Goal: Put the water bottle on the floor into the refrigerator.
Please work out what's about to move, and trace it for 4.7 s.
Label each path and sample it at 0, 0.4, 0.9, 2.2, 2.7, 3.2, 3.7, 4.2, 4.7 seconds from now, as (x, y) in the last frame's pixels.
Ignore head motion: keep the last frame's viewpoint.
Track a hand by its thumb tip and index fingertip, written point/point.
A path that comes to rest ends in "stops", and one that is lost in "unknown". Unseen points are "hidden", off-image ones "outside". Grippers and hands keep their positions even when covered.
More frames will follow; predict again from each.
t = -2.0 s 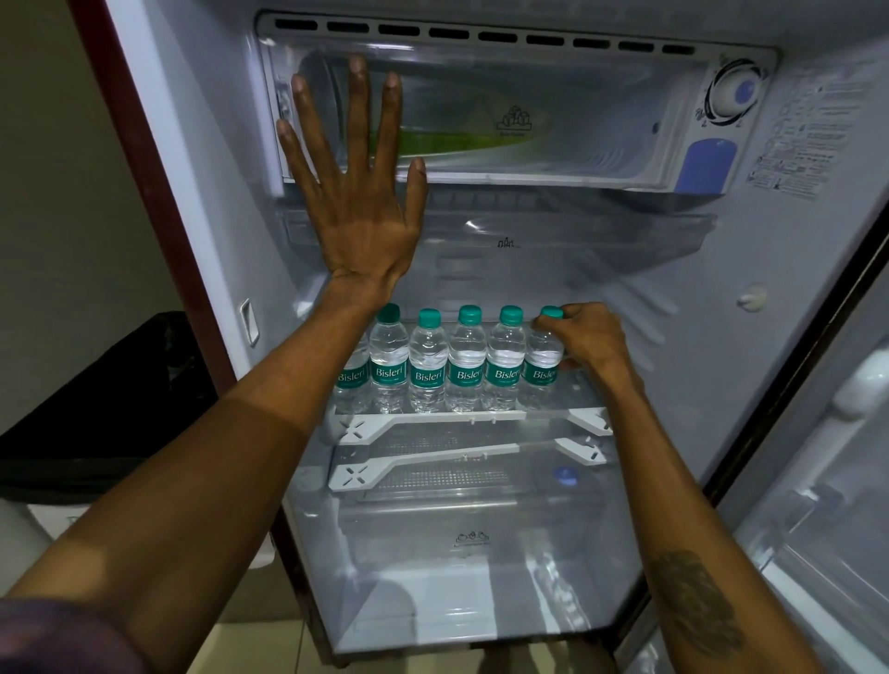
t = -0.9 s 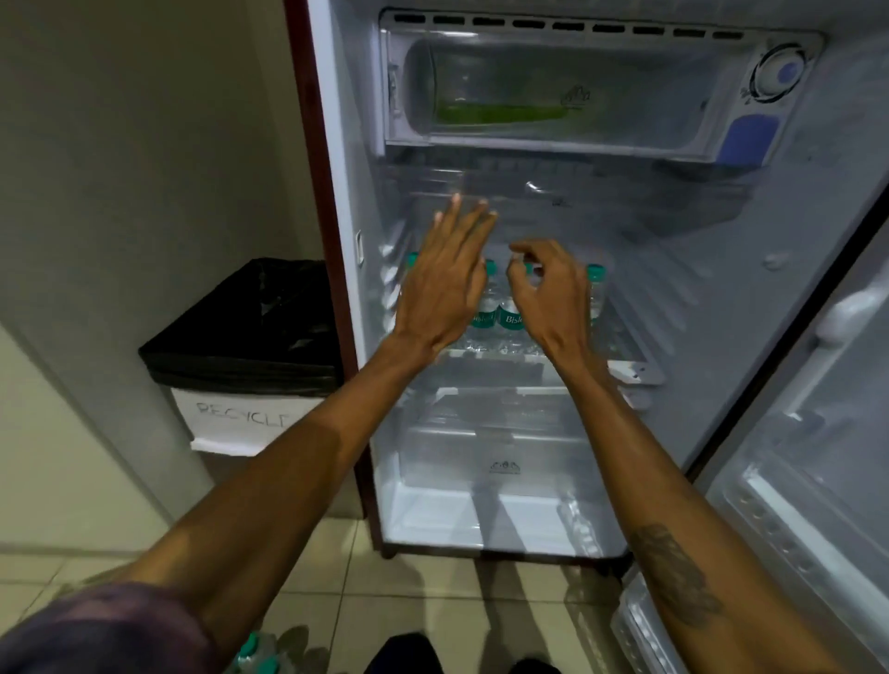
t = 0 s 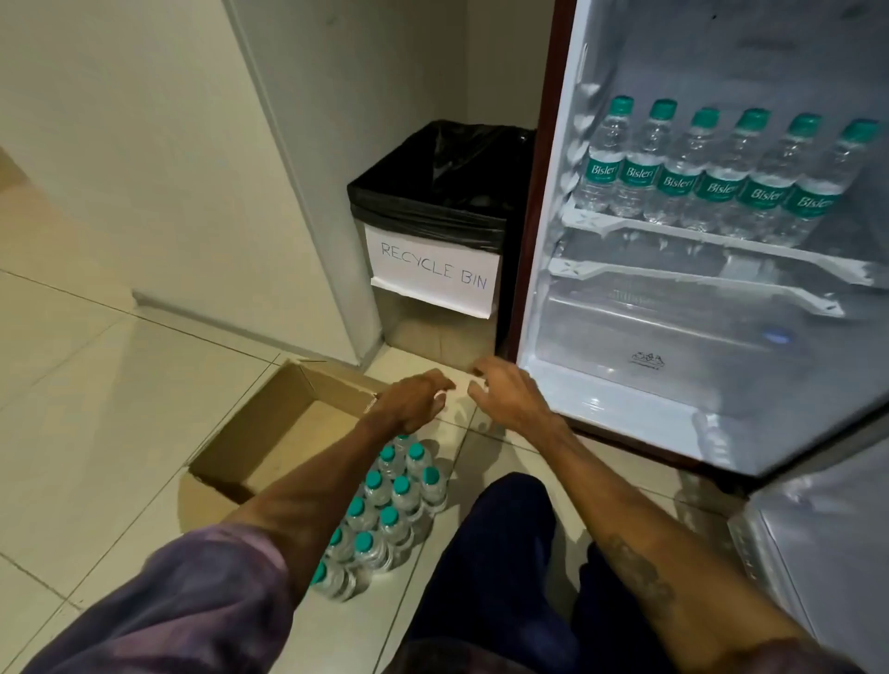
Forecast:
small water bottle with teal cap: (418, 463) (418, 463) (403, 442) (476, 383) (544, 318) (610, 242) (701, 108) (692, 43) (679, 48)
small water bottle with teal cap: (433, 488) (433, 488) (427, 485) (504, 397) (614, 314) (680, 247) (776, 123) (802, 51) (758, 53)
left hand: (443, 398)/(452, 387) (411, 458)/(430, 429) (414, 459)/(423, 440) (485, 387)/(481, 360) (559, 287)/(563, 286) (644, 194)/(643, 205) (746, 106)/(739, 60) (712, 67)/(694, 8) (687, 76)/(671, 29)
right hand: (469, 386)/(467, 372) (439, 455)/(435, 436) (420, 482)/(418, 467) (505, 368)/(508, 365) (616, 265)/(601, 272) (704, 189)/(686, 196) (793, 89)/(834, 58) (781, 69)/(857, 14) (736, 73)/(788, 24)

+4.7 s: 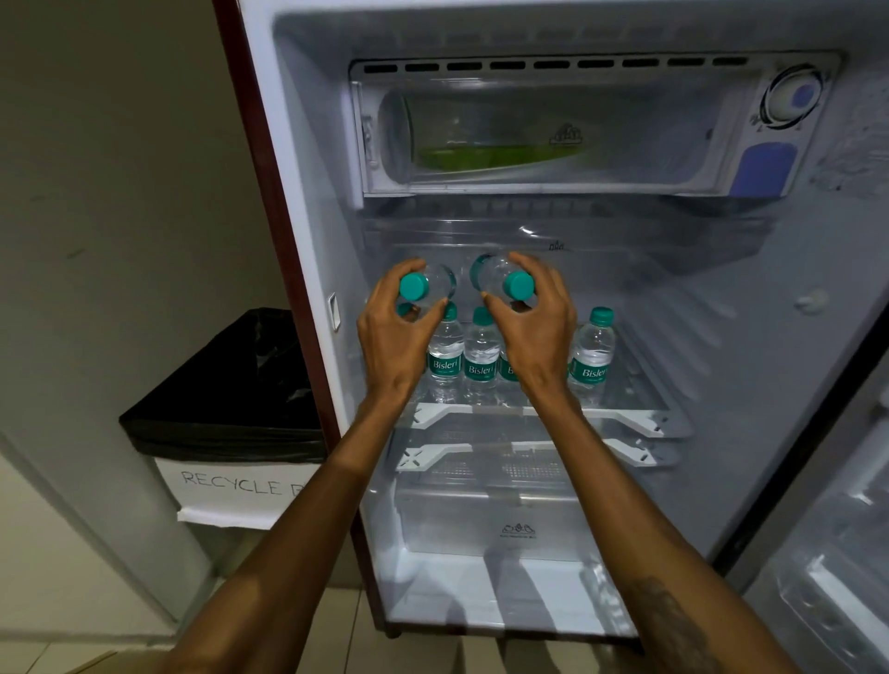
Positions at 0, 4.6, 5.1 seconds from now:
small water bottle with teal cap: (499, 278) hidden (457, 290)

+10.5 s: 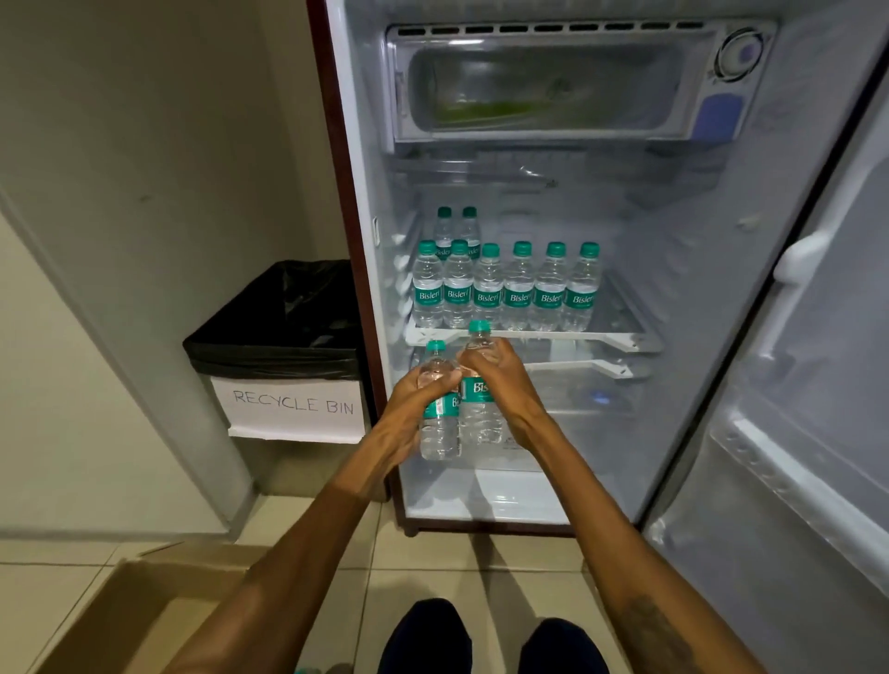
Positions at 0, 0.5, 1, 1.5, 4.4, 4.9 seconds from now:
small water bottle with teal cap: (439, 402) (468, 358) (477, 265) (475, 212) hidden (492, 231)
small water bottle with teal cap: (479, 384) (518, 338) (534, 260) (542, 212) hidden (517, 230)
left hand: (459, 375)/(456, 363) (487, 330)/(480, 325) (504, 245)/(489, 230) (490, 231)/(477, 185) unknown
right hand: (464, 349)/(470, 340) (497, 304)/(508, 297) (512, 242)/(536, 211) (537, 231)/(561, 195) unknown

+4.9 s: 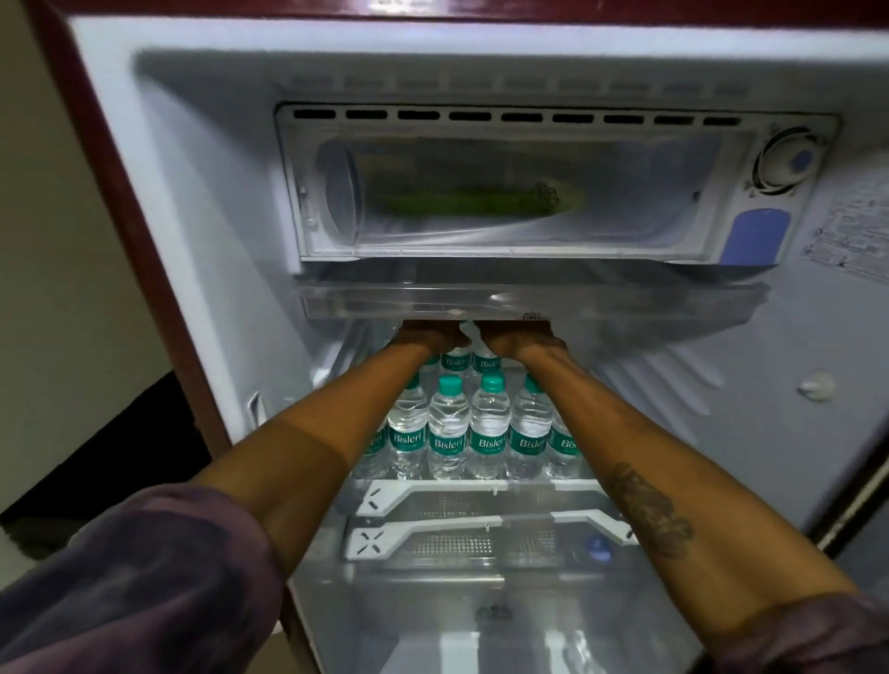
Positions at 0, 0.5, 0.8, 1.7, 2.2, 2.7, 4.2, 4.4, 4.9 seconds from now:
small water bottle with teal cap: hidden hidden hidden outside outside outside outside outside (416, 584)
small water bottle with teal cap: hidden hidden hidden outside outside outside outside outside (503, 520)

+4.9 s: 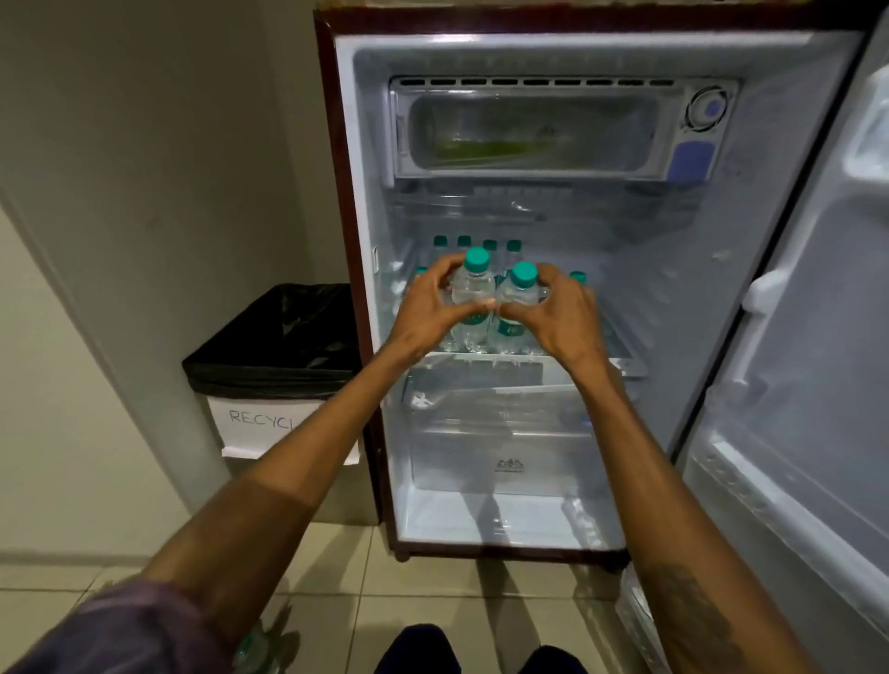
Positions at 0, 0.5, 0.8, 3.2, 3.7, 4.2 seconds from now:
small water bottle with teal cap: (472, 299) (490, 243) (482, 249) hidden (535, 263) (535, 263)
small water bottle with teal cap: (515, 307) (563, 229) (577, 244) hidden (559, 265) (559, 265)
left hand: (496, 298)/(474, 258) (504, 264)/(480, 227) (494, 266)/(464, 242) unknown
right hand: (496, 302)/(523, 267) (547, 245)/(575, 211) (566, 253)/(596, 237) unknown

